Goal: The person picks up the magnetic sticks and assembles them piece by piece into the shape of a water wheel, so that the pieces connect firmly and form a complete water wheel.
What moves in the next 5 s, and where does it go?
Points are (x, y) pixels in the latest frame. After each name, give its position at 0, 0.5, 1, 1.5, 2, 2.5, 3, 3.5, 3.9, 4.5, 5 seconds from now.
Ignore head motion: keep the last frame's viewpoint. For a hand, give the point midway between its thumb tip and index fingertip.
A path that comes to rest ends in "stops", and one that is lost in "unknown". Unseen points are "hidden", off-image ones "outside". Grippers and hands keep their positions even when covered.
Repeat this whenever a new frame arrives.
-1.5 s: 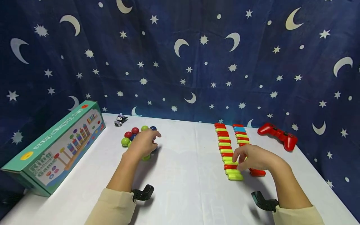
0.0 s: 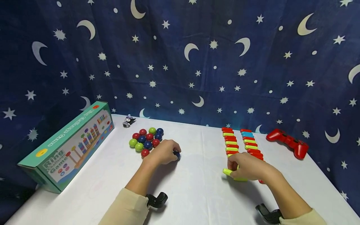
dark blue magnetic ball: (177, 155) (185, 159) (188, 161) (190, 162) stops
yellow-green magnetic stick: (229, 173) (212, 157) (204, 158) (200, 159) (199, 158) (197, 157) (196, 155) stops
left hand: (179, 156) (188, 160) (191, 162) (193, 164) (194, 165) stops
right hand: (232, 177) (215, 161) (207, 161) (203, 162) (202, 161) (198, 157) (215, 155) (239, 169) (241, 177) (240, 182) (240, 184)

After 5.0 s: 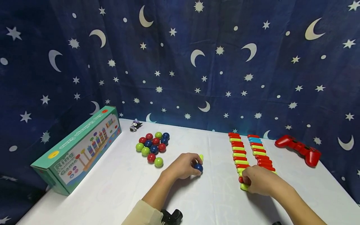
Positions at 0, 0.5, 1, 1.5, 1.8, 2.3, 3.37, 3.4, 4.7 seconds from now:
yellow-green magnetic stick: (245, 187) (230, 172) (215, 165) (207, 166) (208, 164) stops
right hand: (248, 191) (233, 177) (217, 169) (209, 170) (209, 168) (212, 164) (247, 180) (247, 180) (241, 182)

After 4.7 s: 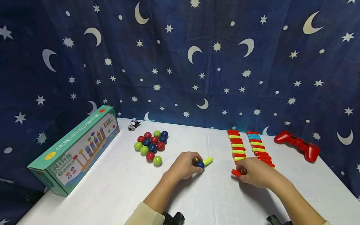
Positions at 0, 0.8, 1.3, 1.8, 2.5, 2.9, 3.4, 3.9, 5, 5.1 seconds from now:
yellow-green magnetic stick: (208, 161) (207, 160) (206, 158) (204, 156) (202, 155) (202, 155) (202, 154) (202, 153) hidden hidden
red magnetic stick: (236, 173) (211, 168) (211, 166) (211, 163) (211, 161) (211, 161) (211, 160) (211, 160) (209, 158) (209, 158)
yellow-green magnetic stick: (244, 172) (244, 172) (244, 172) (244, 172) (244, 172) (244, 172) (244, 172) (244, 171) (215, 166) (213, 166)
right hand: (240, 179) (213, 172) (213, 170) (212, 166) (224, 163) (237, 165) (247, 172) (247, 175) (218, 171) (217, 170)

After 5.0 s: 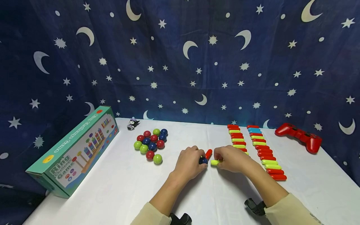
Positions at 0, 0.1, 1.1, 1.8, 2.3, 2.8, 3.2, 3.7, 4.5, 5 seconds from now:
yellow-green magnetic stick: hidden hidden (200, 174) (204, 175) (203, 175) (204, 176) (209, 175) (210, 173) stops
yellow-green magnetic stick: (215, 162) (214, 163) (212, 156) (207, 152) (205, 150) (205, 151) (202, 150) (202, 150) hidden hidden
yellow-green magnetic stick: (241, 162) (241, 162) (241, 162) (243, 162) (230, 162) (215, 159) (213, 157) stops
right hand: (219, 167) (217, 166) (235, 159) (246, 166) (232, 167) (216, 162) (216, 158) (233, 158) (245, 163) (244, 164)

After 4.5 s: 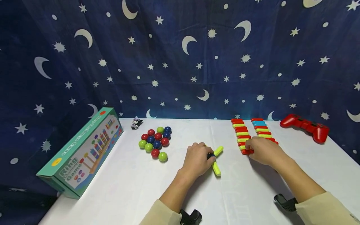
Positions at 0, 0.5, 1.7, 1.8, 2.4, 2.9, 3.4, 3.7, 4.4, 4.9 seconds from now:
yellow-green magnetic stick: (216, 169) (216, 168) (221, 167) (222, 167) (223, 163) (223, 162) (223, 162) (221, 162) (223, 167) hidden
yellow-green magnetic stick: (218, 151) (218, 151) (215, 149) (214, 148) (211, 146) (209, 146) (208, 146) (208, 148) (210, 145) (204, 147)
red magnetic stick: (247, 152) (245, 154) (221, 157) (221, 157) (222, 152) (221, 153) (220, 152) (219, 152) hidden hidden
green magnetic ball: (163, 157) (163, 157) (163, 157) (163, 157) (163, 157) (163, 157) (163, 157) (163, 157) (175, 157) (187, 154)
left hand: (215, 157) (215, 157) (215, 158) (215, 158) (215, 156) (214, 156) (214, 156) (206, 149) (177, 156) (189, 154)
right hand: (250, 157) (249, 158) (223, 161) (223, 161) (251, 154) (247, 153) (246, 153) (239, 150) (210, 159) (207, 159)

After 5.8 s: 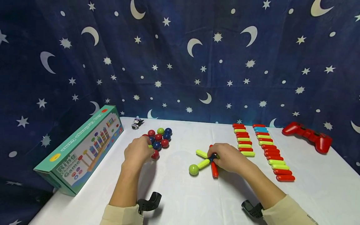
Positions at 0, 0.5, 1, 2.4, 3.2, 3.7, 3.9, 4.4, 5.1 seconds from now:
yellow-green magnetic stick: hidden hidden hidden (210, 148) (206, 150) (205, 150) (203, 153) (202, 154) (203, 161)
yellow-green magnetic stick: hidden hidden hidden hidden hidden hidden hidden (209, 147) (203, 152)
yellow-green magnetic stick: (204, 164) (205, 166) (208, 167) (220, 168) hidden hidden hidden hidden hidden
yellow-green magnetic stick: (201, 154) (201, 156) (203, 157) (208, 165) (212, 167) (215, 167) (216, 168) (217, 168) hidden
red magnetic stick: (211, 147) (209, 148) (208, 148) (203, 155) (204, 159) (204, 160) (205, 162) (205, 164) (213, 167)
green magnetic ball: (193, 170) (197, 174) (201, 176) (226, 179) (233, 175) (236, 173) hidden hidden hidden
red magnetic ball: (155, 154) (167, 155) (191, 155) (200, 173) (210, 179) (214, 180) (219, 180) (223, 180) (234, 171)
red magnetic ball: (165, 144) (165, 144) (165, 144) (193, 152) (192, 160) (193, 163) (195, 167) (196, 170) (213, 179)
dark blue magnetic ball: (157, 146) (157, 146) (157, 146) (157, 146) (158, 146) (170, 148) (184, 151) (192, 150) (193, 165)
left hand: (153, 150) (168, 156) (193, 155) (194, 152) (157, 145) (172, 147) (185, 150) (193, 150) (170, 133)

